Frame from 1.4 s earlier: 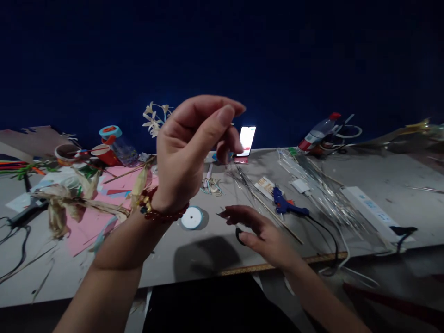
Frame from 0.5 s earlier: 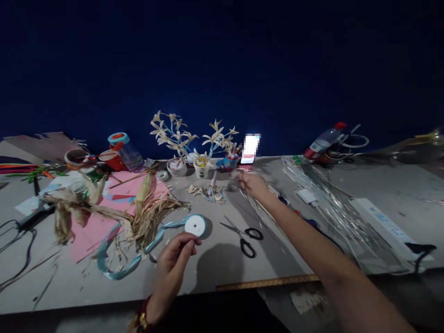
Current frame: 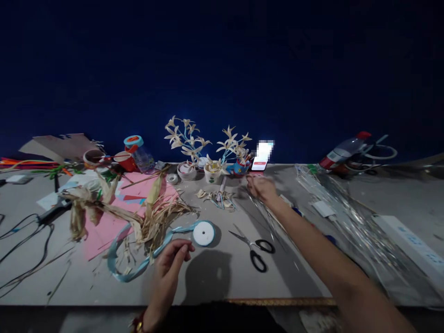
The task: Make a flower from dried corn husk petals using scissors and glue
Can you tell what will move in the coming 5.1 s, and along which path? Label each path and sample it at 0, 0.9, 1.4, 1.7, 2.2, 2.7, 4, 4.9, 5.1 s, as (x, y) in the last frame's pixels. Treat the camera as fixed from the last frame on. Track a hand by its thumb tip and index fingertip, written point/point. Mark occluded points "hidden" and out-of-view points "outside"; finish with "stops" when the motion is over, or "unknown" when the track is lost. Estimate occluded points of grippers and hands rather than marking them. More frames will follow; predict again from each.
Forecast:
left hand: (185, 246)/(189, 244) (217, 236)/(214, 239) (210, 231)/(207, 235) (217, 239)/(216, 240) (220, 243)/(216, 245) (206, 237)/(203, 241) (218, 257)/(221, 258) (153, 219)/(152, 215) (159, 219)/(155, 210)
right hand: (243, 181)/(244, 174) (218, 253)/(223, 259) (221, 255)/(226, 264) (222, 253)/(226, 263) (221, 254)/(223, 263) (233, 240)/(234, 241) (229, 241)/(231, 245) (241, 226)/(243, 230) (241, 235)/(241, 240)

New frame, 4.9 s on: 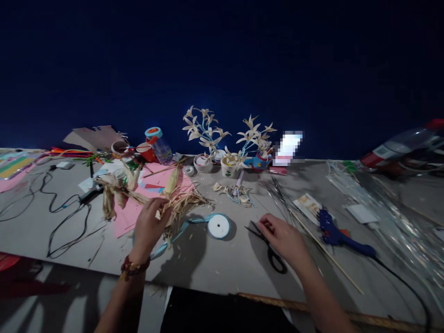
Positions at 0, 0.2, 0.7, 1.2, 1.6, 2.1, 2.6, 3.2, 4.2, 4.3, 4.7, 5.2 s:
long dried corn husk strip: hidden hidden hidden hidden hidden hidden hidden hidden hidden (198, 209) (211, 224) (229, 243)
bunch of dried corn husks: (178, 210) (178, 210) (180, 208) (178, 210) (176, 211) (170, 212) (164, 214) (137, 201) (118, 196) (116, 198) (175, 207) (174, 218)
left hand: (171, 208)/(170, 204) (176, 209)/(172, 200) (170, 203)/(168, 205) (173, 211)/(169, 205) (161, 206)/(158, 206) (164, 206)/(162, 207) (148, 202)/(152, 199) (143, 201)/(141, 195) (115, 207)/(108, 206) (116, 208)/(110, 207) (170, 202)/(172, 192) (213, 236)/(214, 239)
right hand: (259, 223)/(260, 227) (258, 232)/(258, 238) (266, 226)/(266, 229) (269, 225)/(268, 230) (269, 226)/(268, 230) (266, 226)/(267, 231) (266, 227)/(268, 232) (244, 221)/(242, 223) unknown

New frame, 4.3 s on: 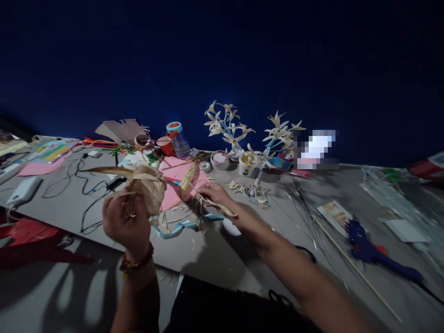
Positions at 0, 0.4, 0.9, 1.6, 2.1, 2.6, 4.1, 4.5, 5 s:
long dried corn husk strip: (215, 204) (230, 221) (247, 242) (256, 244) (259, 244) (260, 247) (257, 251) (254, 251) (250, 252)
bunch of dried corn husks: (144, 187) (194, 200) (193, 211) stops
left hand: (142, 196)/(137, 194) (188, 196)/(190, 186) (231, 233)/(231, 236) (258, 247)/(255, 249) (255, 246)/(254, 252) (257, 244)/(255, 252) (261, 258)/(252, 249) (258, 257)/(250, 250) (251, 253)/(246, 249)
right hand: (196, 185)/(201, 192) (223, 200)/(225, 195) (249, 227)/(252, 224) (259, 239)/(263, 242) (260, 244)/(262, 251) (265, 245)/(269, 249) (259, 241)/(268, 248) (256, 244)/(260, 234) (252, 244)/(260, 251)

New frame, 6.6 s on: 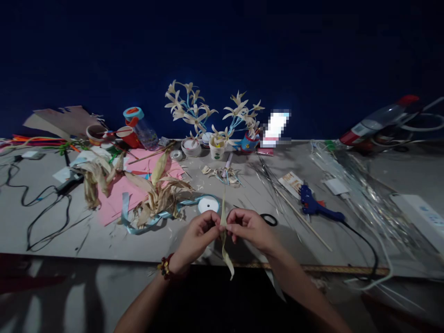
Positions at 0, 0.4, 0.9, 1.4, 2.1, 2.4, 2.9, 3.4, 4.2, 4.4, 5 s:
long dried corn husk strip: (223, 230) (222, 230) (218, 228) (212, 225) (202, 221) (191, 217) (186, 218) (170, 221) (203, 233) stops
thin corn husk sliver: hidden hidden hidden (266, 217) (239, 240) (236, 248) (214, 231) hidden hidden hidden hidden
right hand: (223, 227)/(229, 227) (223, 226)/(228, 228) (224, 226)/(226, 229) (268, 207)/(271, 211) (235, 223)/(241, 227) (230, 229)/(239, 235) (212, 219)/(215, 223) (169, 221)/(174, 218) (200, 231)/(210, 230) (201, 235)/(212, 232) (201, 231)/(211, 230)

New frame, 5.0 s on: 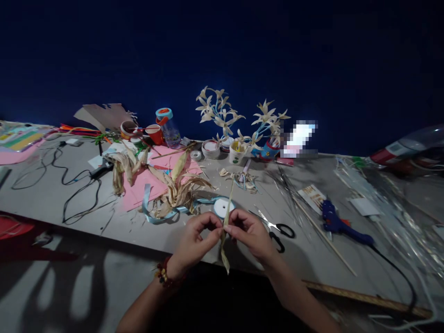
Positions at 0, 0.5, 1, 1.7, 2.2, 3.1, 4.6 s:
long dried corn husk strip: (225, 228) (235, 224) (261, 217) (238, 229) (235, 230) (239, 228) (234, 229)
left hand: (222, 227)/(219, 231) (208, 216)/(206, 221) (162, 178)/(156, 167) (236, 229)/(231, 236) (232, 231)/(230, 237) (199, 207)/(202, 211) (234, 215)/(226, 219)
right hand: (223, 226)/(231, 228) (233, 224)/(235, 229) (261, 214)/(265, 221) (240, 224)/(244, 232) (235, 232)/(242, 237) (237, 233)/(243, 237) (233, 234)/(237, 236)

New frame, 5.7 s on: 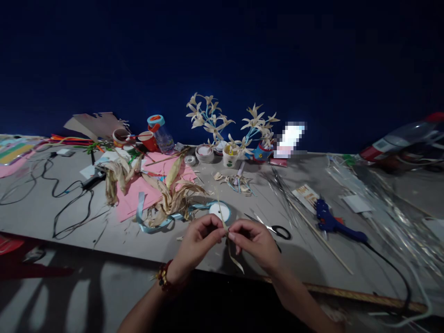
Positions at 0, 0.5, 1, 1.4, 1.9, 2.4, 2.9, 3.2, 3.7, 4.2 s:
long dried corn husk strip: (227, 232) (224, 230) (223, 228) (223, 228) (212, 230) (183, 221) (184, 228) (196, 234) (214, 237) (218, 238)
left hand: (226, 228)/(221, 232) (220, 230)/(220, 234) (218, 229)/(220, 234) (217, 229)/(219, 234) (203, 222)/(206, 226) (181, 211)/(180, 216) (183, 226)/(184, 236) (196, 227)/(195, 237) (214, 233)/(211, 240) (218, 234)/(214, 243)
right hand: (227, 234)/(230, 237) (228, 232)/(228, 240) (227, 229)/(227, 237) (227, 231)/(228, 239) (232, 240)/(231, 248) (284, 218)/(284, 230) (186, 220)/(182, 217) (194, 226)/(203, 225) (219, 229)/(226, 230) (221, 232)/(224, 235)

